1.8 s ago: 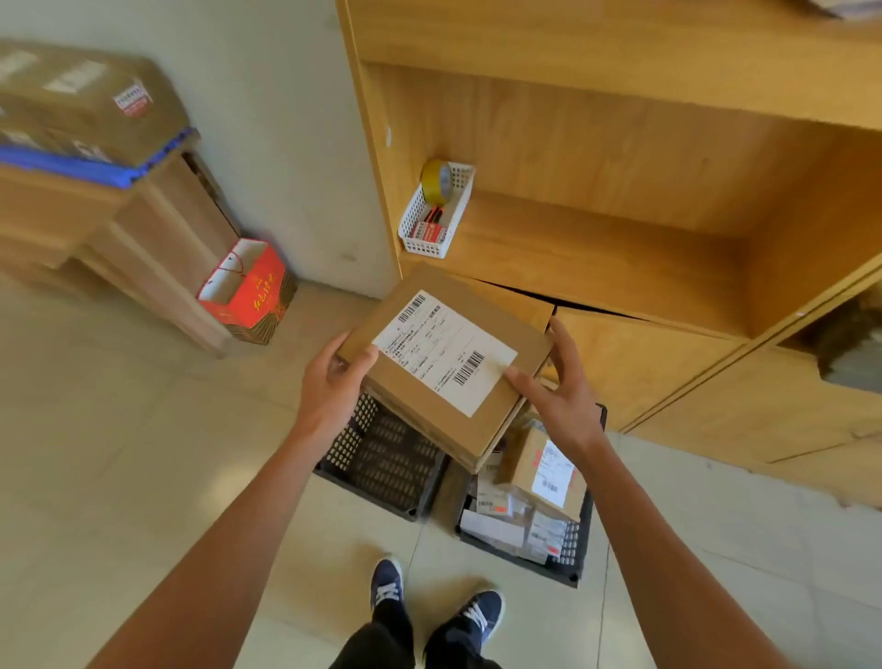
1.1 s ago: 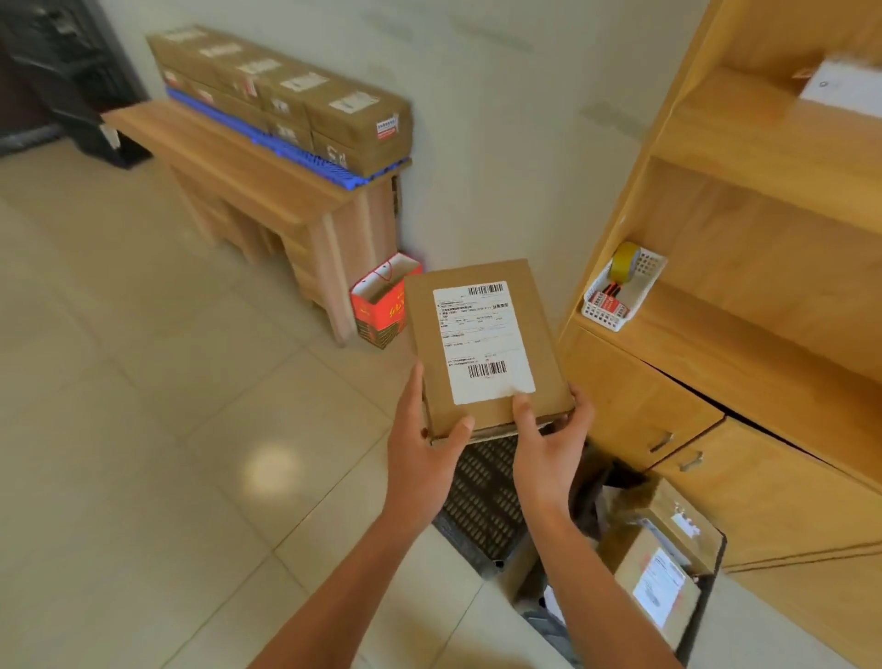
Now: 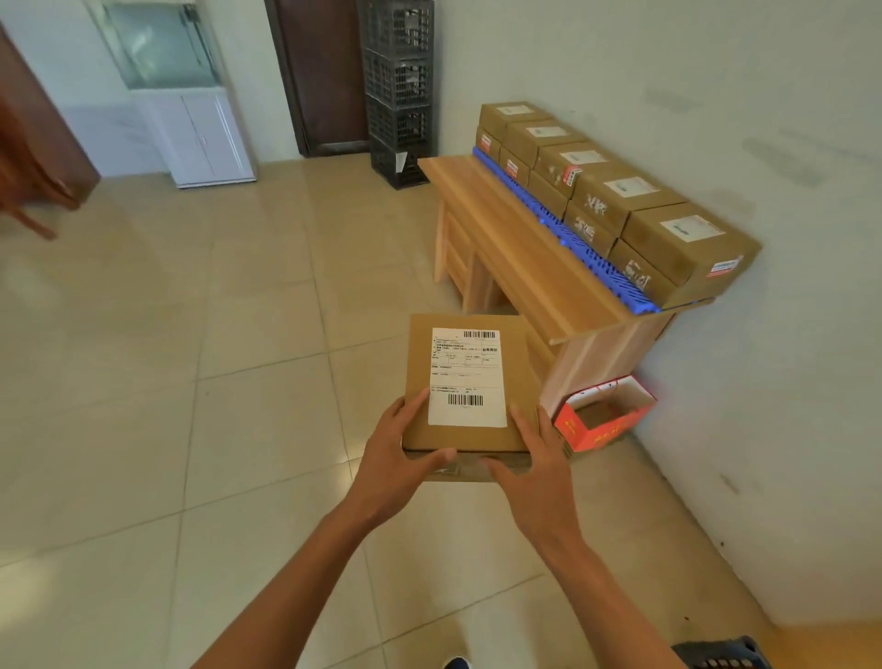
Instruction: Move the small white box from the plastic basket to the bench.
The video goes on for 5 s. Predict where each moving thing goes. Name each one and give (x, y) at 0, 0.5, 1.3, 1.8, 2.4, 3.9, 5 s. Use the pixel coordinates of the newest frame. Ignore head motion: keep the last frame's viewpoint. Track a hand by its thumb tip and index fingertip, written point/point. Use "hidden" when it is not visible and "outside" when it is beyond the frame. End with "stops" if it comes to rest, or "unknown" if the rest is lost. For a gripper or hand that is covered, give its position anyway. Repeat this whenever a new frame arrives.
plain cardboard box with white shipping label: (467, 389) (410, 255) (421, 148) (416, 111) (427, 74) (506, 42) (504, 41)
left hand: (453, 451)/(430, 384) (404, 305)/(383, 265) (412, 189)/(404, 160) (408, 147)/(402, 125) (420, 106)/(420, 93) (502, 71)/(511, 64) (505, 71)/(511, 72)
right hand: (482, 462)/(507, 401) (431, 316)/(448, 272) (437, 204)/(450, 174) (429, 159)/(441, 135) (434, 117)/(450, 101) (508, 85)/(523, 74) (510, 80)/(520, 76)

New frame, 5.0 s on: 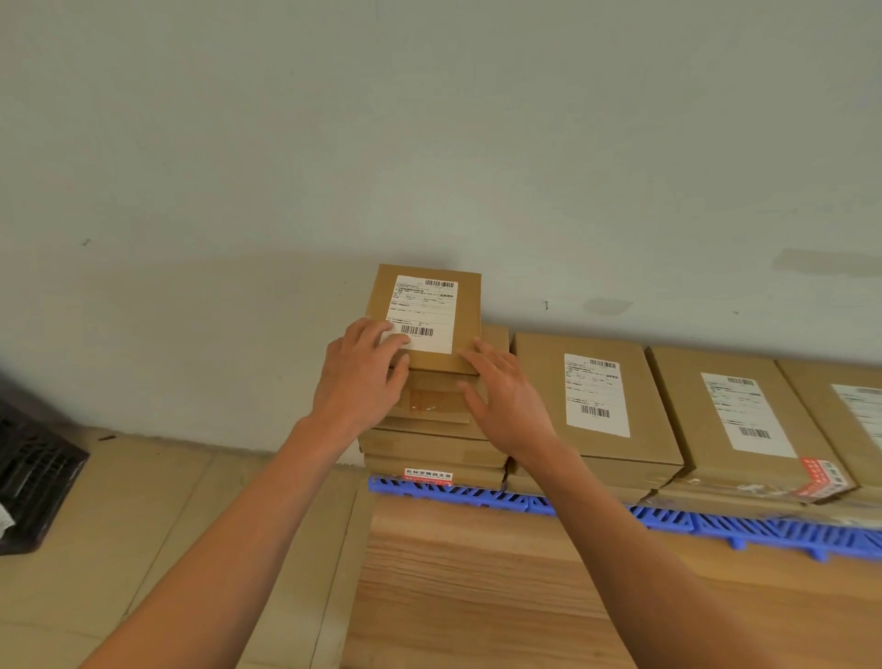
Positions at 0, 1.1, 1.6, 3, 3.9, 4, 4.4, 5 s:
plain cardboard box with white shipping label: (423, 331) (684, 532) hidden hidden hidden hidden hidden hidden
left hand: (402, 358)/(402, 341) outside outside outside unknown
right hand: (463, 382)/(464, 349) outside outside unknown

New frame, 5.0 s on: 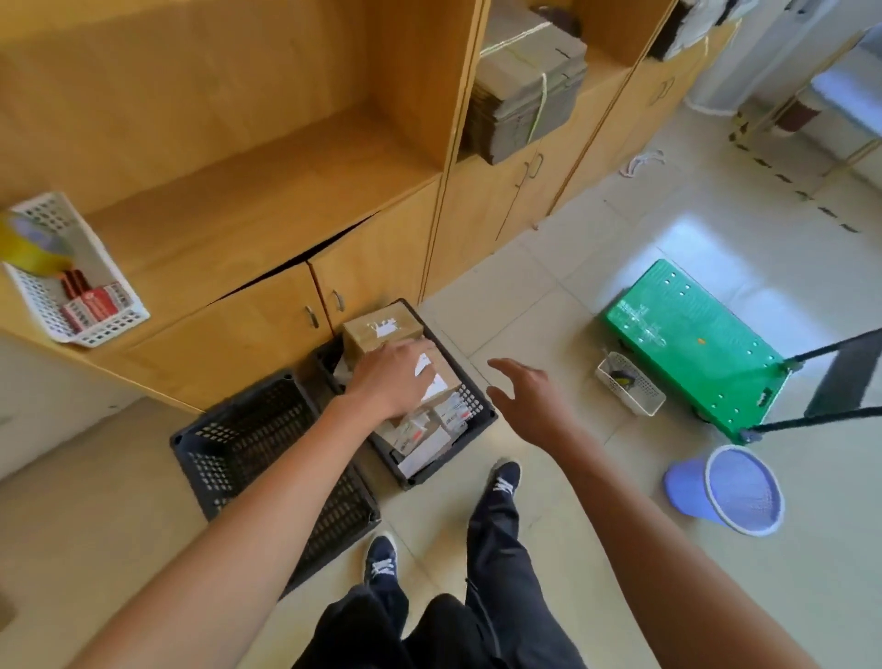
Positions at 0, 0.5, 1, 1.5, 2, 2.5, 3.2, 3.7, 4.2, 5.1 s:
cardboard box with red print and shipping label: (433, 375) (433, 375) (433, 375) (416, 378) (410, 378) (396, 369) (347, 429) outside hidden hidden
left hand: (434, 361)/(435, 339) (425, 355)/(411, 343) (415, 375)/(398, 362) (404, 395)/(388, 375) (407, 398)/(379, 377) (398, 398)/(356, 382) (389, 481)/(312, 486) outside unknown
right hand: (491, 387)/(489, 361) (480, 344)/(468, 331) (461, 366)/(453, 347) (436, 382)/(430, 366) (429, 382)/(428, 354) (427, 384)/(418, 346) (415, 435)/(372, 377) outside unknown

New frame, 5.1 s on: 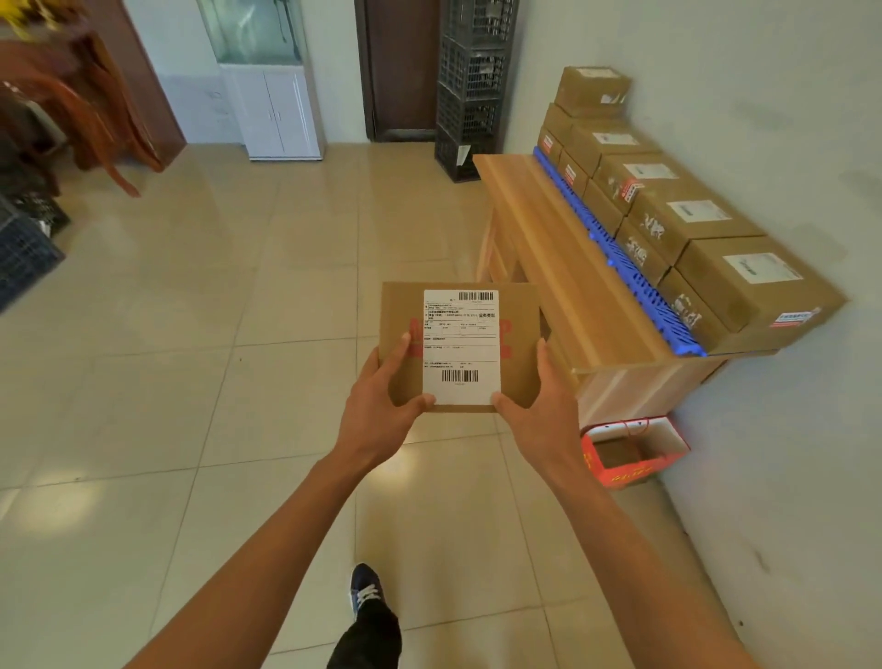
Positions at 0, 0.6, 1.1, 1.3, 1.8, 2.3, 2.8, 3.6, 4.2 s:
cardboard box with red print and shipping label: (459, 345) (407, 217) (433, 171) (431, 158) (434, 127) (468, 118) (516, 89) (554, 85) (605, 77)
left hand: (432, 397)/(402, 327) (389, 252)/(366, 204) (415, 195)/(399, 157) (414, 180)/(397, 148) (417, 144)/(407, 117) (448, 128)/(445, 107) (495, 93)/(491, 84) (539, 83)/(550, 75) (582, 80)/(594, 66)
right hand: (494, 396)/(545, 339) (429, 253)/(471, 213) (449, 199)/(481, 171) (450, 182)/(476, 154) (443, 141)/(468, 126) (475, 129)/(503, 120) (522, 106)/(545, 97) (570, 78)/(592, 77) (608, 87)/(617, 95)

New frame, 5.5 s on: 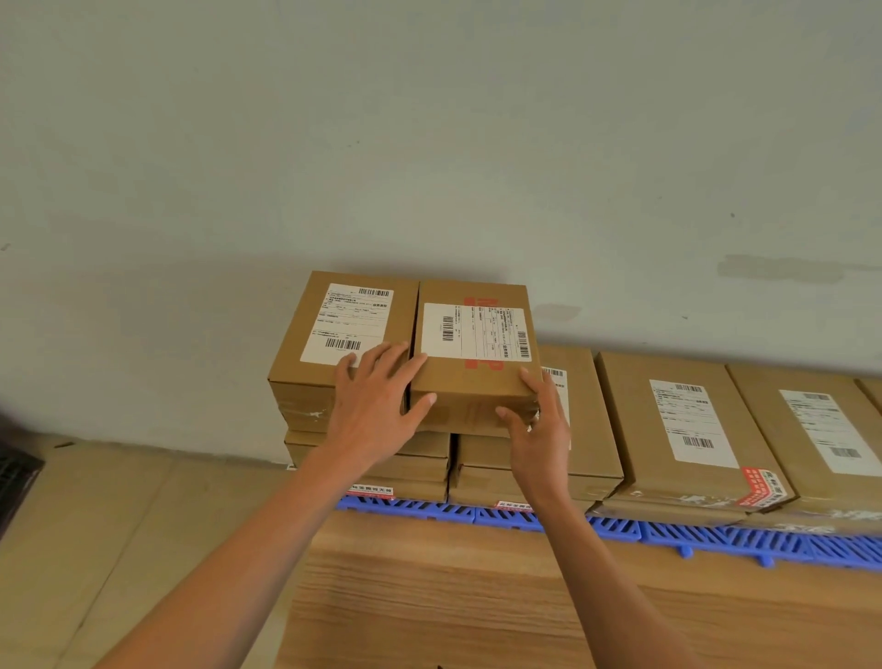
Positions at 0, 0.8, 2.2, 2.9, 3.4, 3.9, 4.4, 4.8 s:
left hand: (434, 390)/(421, 349) (432, 376)/(422, 350) outside outside outside outside outside outside
right hand: (502, 408)/(522, 368) (495, 393)/(507, 362) outside outside outside unknown

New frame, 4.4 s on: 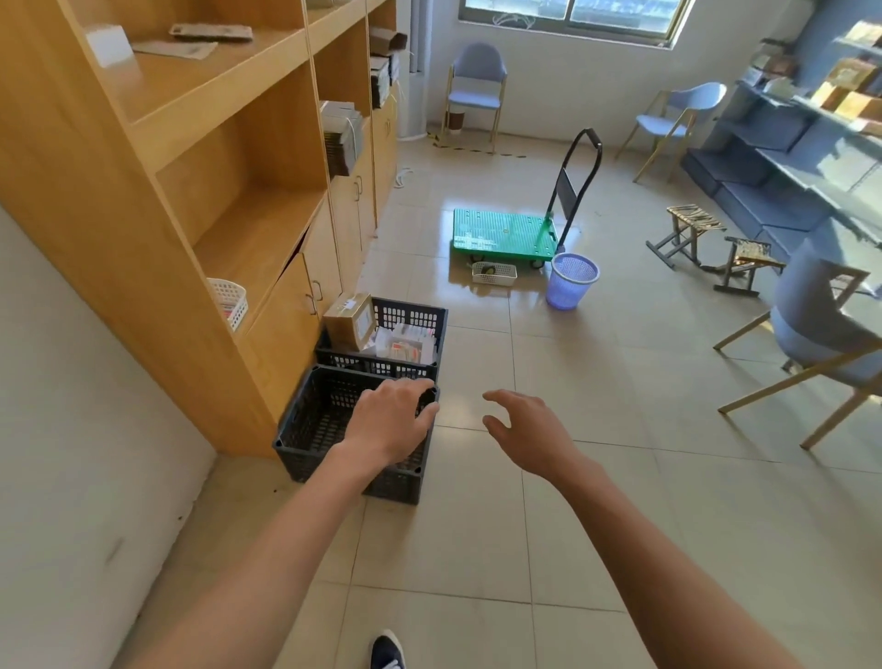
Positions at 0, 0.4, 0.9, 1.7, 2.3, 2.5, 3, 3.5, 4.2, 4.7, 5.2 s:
taped cardboard box with torn label patch: (350, 321) (350, 321) (350, 321) (350, 321) (350, 321) (350, 321) (350, 321) (350, 321) (351, 317) (370, 299) (373, 241)
left hand: (437, 403)/(431, 377) (474, 334)/(468, 318) (526, 273)/(515, 265) (467, 224)/(459, 224) (453, 216)/(443, 219) (438, 221)/(426, 225) (401, 266)/(390, 270) (380, 306)/(365, 307) (363, 314)/(340, 315) (374, 293)/(362, 295) (377, 228)/(356, 228)
right hand: (488, 416)/(486, 393) (514, 355)/(512, 340) (561, 277)/(556, 268) (495, 225)/(488, 222) (474, 215)/(464, 216) (454, 218)/(443, 220) (416, 250)/(406, 253) (391, 287)/(381, 287) (372, 301)/(359, 296) (395, 279)/(377, 272) (401, 218)/(386, 206)

